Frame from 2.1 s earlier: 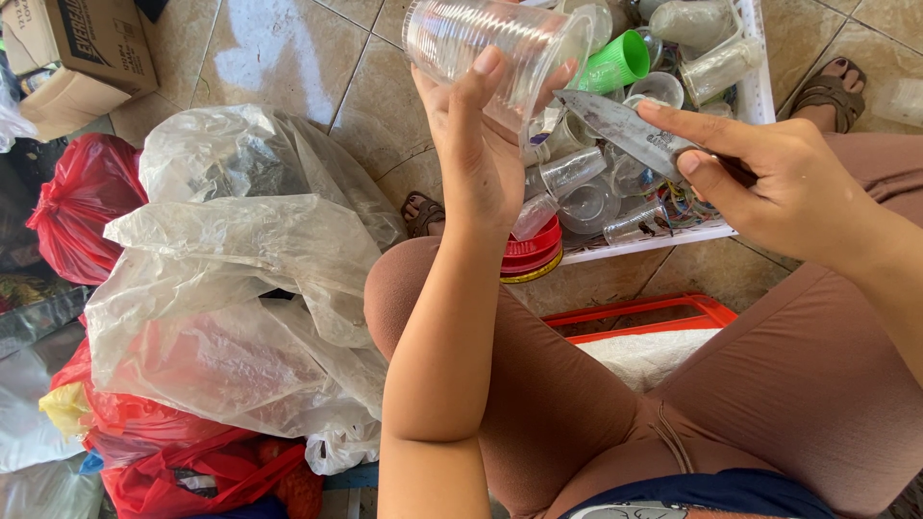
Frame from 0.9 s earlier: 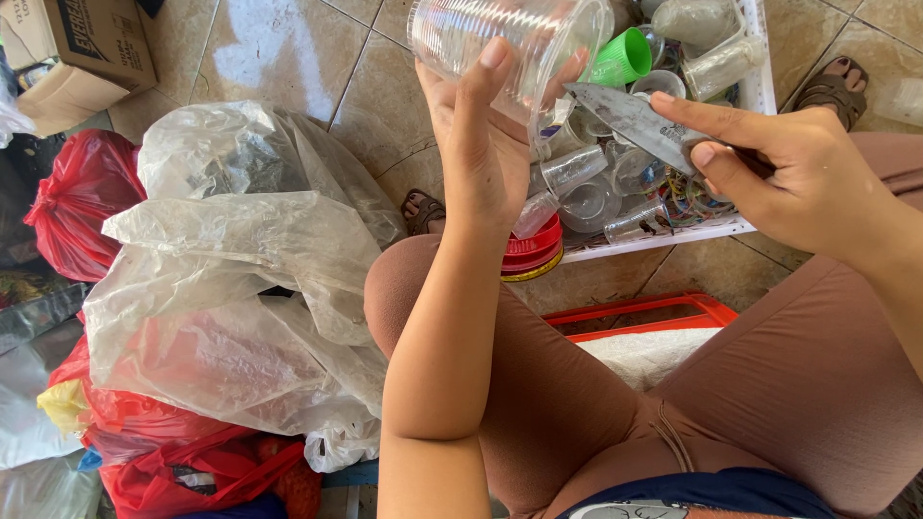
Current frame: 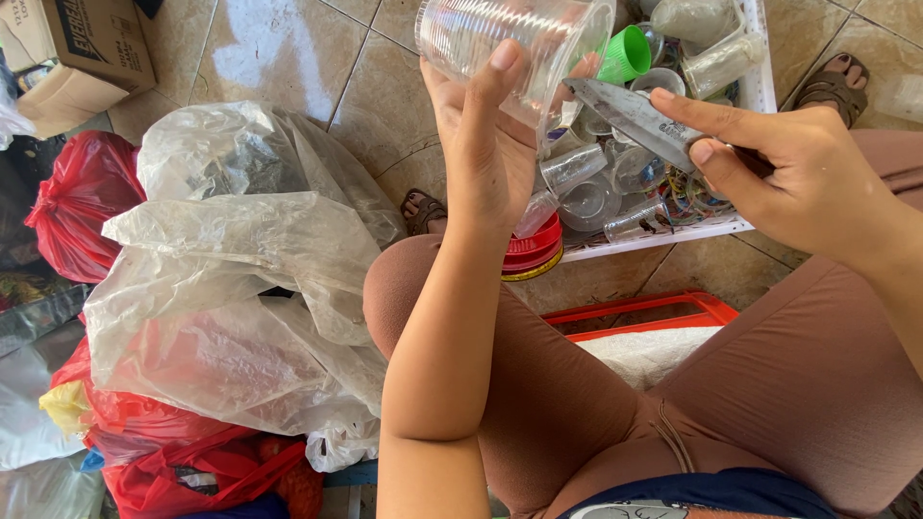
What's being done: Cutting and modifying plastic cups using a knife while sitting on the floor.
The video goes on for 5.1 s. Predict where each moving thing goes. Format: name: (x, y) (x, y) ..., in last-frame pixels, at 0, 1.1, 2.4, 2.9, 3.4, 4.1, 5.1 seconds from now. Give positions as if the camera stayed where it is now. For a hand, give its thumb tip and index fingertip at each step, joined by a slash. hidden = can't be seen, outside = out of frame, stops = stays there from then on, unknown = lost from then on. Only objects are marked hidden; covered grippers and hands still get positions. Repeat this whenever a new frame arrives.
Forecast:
clear ribbed plastic cup: (515, 46) (518, 49) (567, 66) (546, 61) (529, 56) (517, 56) (528, 76)
steel kitchen knife: (685, 144) (686, 143) (695, 145) (679, 153) (680, 161) (672, 163) (666, 170)
left hand: (503, 73)/(440, 25) (507, 73)/(444, 26) (571, 88)/(515, 35) (541, 77)/(494, 34) (521, 77)/(483, 43) (493, 68)/(457, 43) (523, 92)/(473, 98)
right hand: (705, 154)/(665, 105) (705, 153)/(666, 104) (699, 151)/(663, 91) (691, 164)/(652, 108) (686, 173)/(647, 111) (685, 177)/(643, 114) (681, 179)/(634, 114)

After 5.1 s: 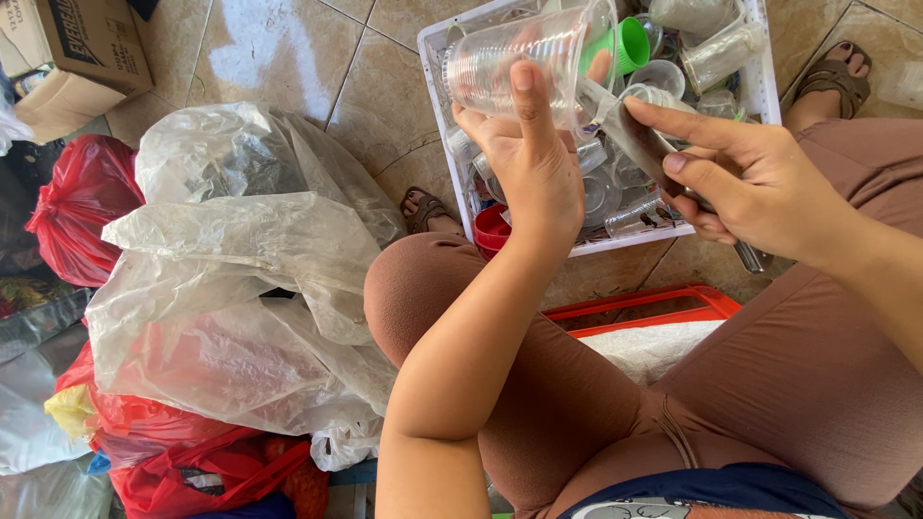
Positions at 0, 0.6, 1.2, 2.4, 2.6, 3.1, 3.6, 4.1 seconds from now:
clear ribbed plastic cup: (522, 69) (545, 76) (489, 71) (532, 83) (533, 85) (537, 83) (565, 89) (545, 84)
steel kitchen knife: (663, 163) (663, 164) (651, 182) (693, 138) (690, 139) (679, 140) stops
left hand: (516, 86)/(467, 92) (561, 87)/(479, 84) (474, 90)/(438, 79) (483, 57)/(454, 54) (485, 54)/(466, 57) (489, 56)/(472, 68) (520, 67)/(498, 79) (492, 60)/(481, 76)
right hand: (678, 172)/(630, 107) (668, 162)/(629, 97) (658, 187)/(610, 124) (710, 142)/(662, 101) (707, 139)/(659, 101) (697, 142)/(649, 99) (684, 140)/(645, 91) (683, 143)/(640, 95)

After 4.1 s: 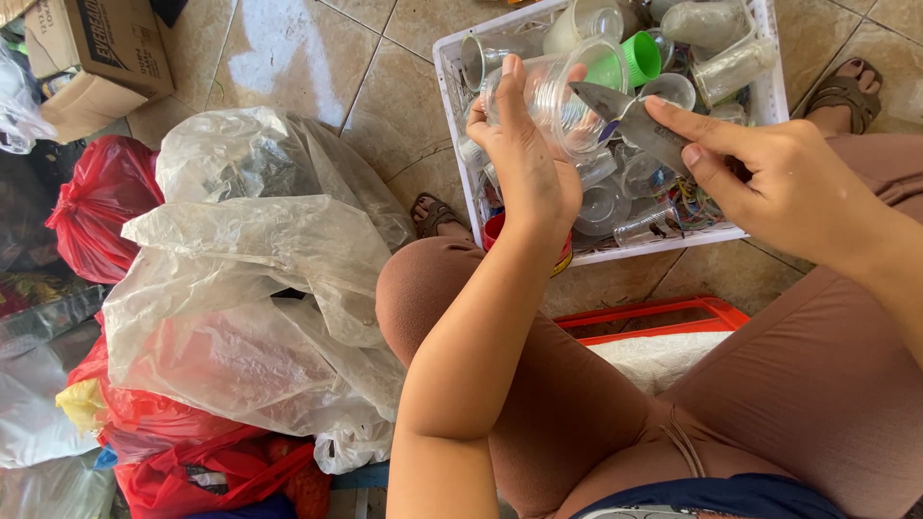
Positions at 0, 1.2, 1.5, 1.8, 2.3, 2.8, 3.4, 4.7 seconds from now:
clear ribbed plastic cup: (558, 98) (556, 99) (580, 109) (620, 122) (577, 88) (571, 89) (570, 86) (522, 80)
steel kitchen knife: (685, 153) (688, 145) (666, 127) (672, 134) (706, 152) (701, 154) (691, 150) (697, 161)
left hand: (509, 75)/(496, 89) (504, 84)/(495, 90) (560, 97)/(510, 90) (603, 120)/(532, 100) (513, 73)/(509, 53) (507, 66)/(528, 53) (503, 69)/(524, 64) (455, 78)/(474, 54)
right hand: (693, 158)/(652, 110) (699, 156)/(657, 103) (695, 138)/(695, 181) (684, 140)/(724, 199) (712, 172)/(698, 99) (707, 182)/(685, 113) (702, 163)/(694, 132) (709, 183)/(682, 124)

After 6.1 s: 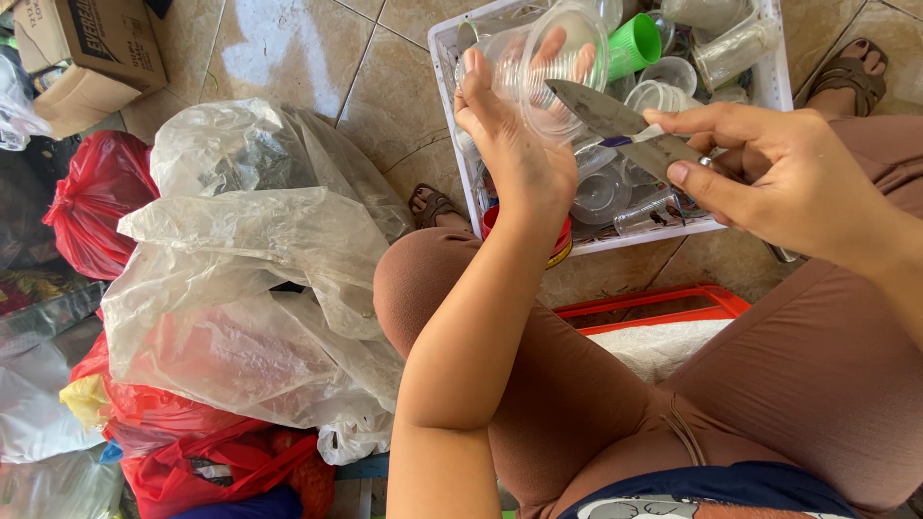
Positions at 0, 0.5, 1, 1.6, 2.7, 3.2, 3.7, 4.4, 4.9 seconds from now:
clear ribbed plastic cup: (538, 72) (554, 79) (617, 94) (624, 99) (534, 94) (510, 78) (514, 82) (514, 86) (517, 90)
steel kitchen knife: (675, 161) (753, 77) (765, 80) (725, 94) (757, 83) (672, 164) stops
left hand: (475, 67)/(481, 61) (474, 61)/(549, 30) (540, 66)/(610, 39) (576, 80)/(548, 62) (481, 73)/(469, 51) (449, 90)/(434, 42) (454, 91)/(428, 32) (447, 76)/(431, 43) (450, 80)/(440, 52)
right hand: (685, 184)/(654, 124) (754, 95)/(758, 17) (726, 139)/(738, 33) (686, 160)/(721, 28) (788, 58)/(769, 20) (675, 181)/(640, 119) (686, 167)/(647, 121) (680, 167)/(638, 118) (679, 167)/(637, 119)

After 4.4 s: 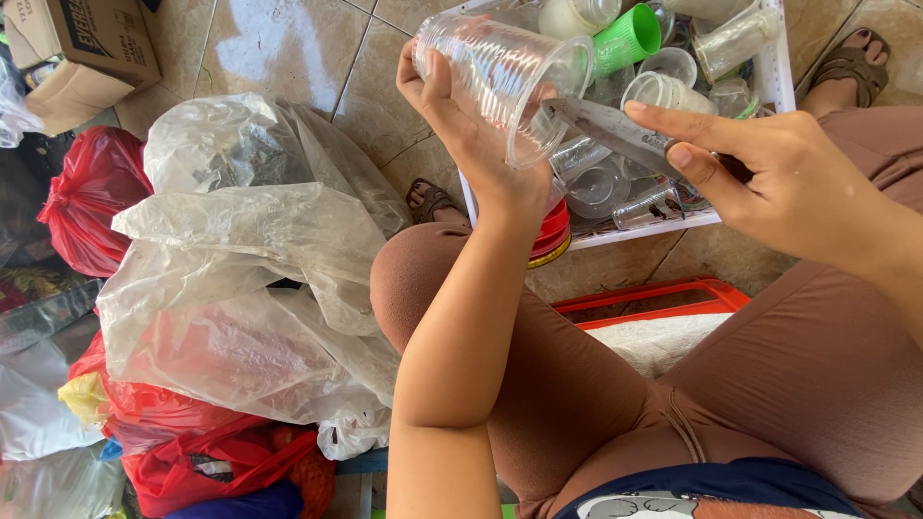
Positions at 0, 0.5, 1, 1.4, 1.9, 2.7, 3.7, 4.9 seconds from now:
clear ribbed plastic cup: (508, 81) (511, 85) (544, 94) (525, 88) (513, 83) (623, 106) (566, 83) (672, 91)
steel kitchen knife: (672, 156) (668, 154) (668, 160) (658, 163) (713, 105) (735, 105) (755, 100) (812, 65)
left hand: (438, 72)/(422, 38) (442, 76)/(431, 47) (549, 99)/(494, 67) (459, 82)/(452, 54) (444, 77)/(447, 50) (566, 107)/(526, 81) (505, 87)/(488, 66) (609, 60)/(600, 45)
right hand: (678, 162)/(635, 112) (676, 162)/(634, 114) (669, 166)/(628, 112) (665, 171)/(623, 120) (717, 144)/(711, 35) (683, 145)/(740, 29) (701, 127)/(737, 23) (754, 74)/(779, 47)

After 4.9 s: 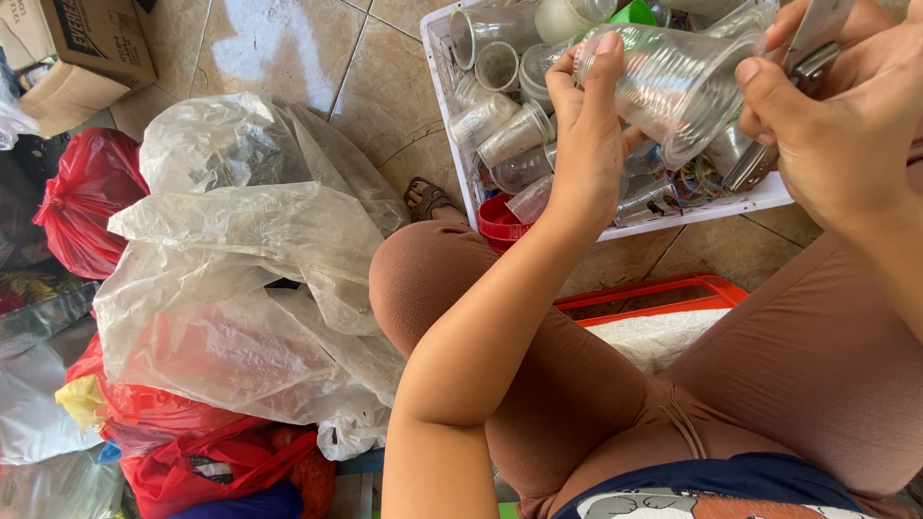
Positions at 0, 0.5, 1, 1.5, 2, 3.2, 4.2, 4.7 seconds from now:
clear ribbed plastic cup: (668, 87) (682, 92) (696, 101) (697, 101) (688, 94) (594, 52) (585, 36) (621, 63)
steel kitchen knife: (805, 61) (823, 63) (838, 75) (840, 75) (829, 61) (759, 104) (714, 100) (732, 100)
left hand: (606, 55)/(596, 41) (604, 49)/(622, 44) (615, 48)/(647, 44) (620, 52)/(667, 49) (613, 49)/(665, 43) (544, 30)/outside (541, 27)/outside (587, 49)/outside
right hand: (748, 70)/(773, 43) (756, 67)/(771, 41) (777, 75)/(787, 54) (781, 76)/(789, 52) (765, 61)/(776, 49) (769, 61)/(733, 38) (720, 107)/(698, 34) (733, 87)/(711, 18)

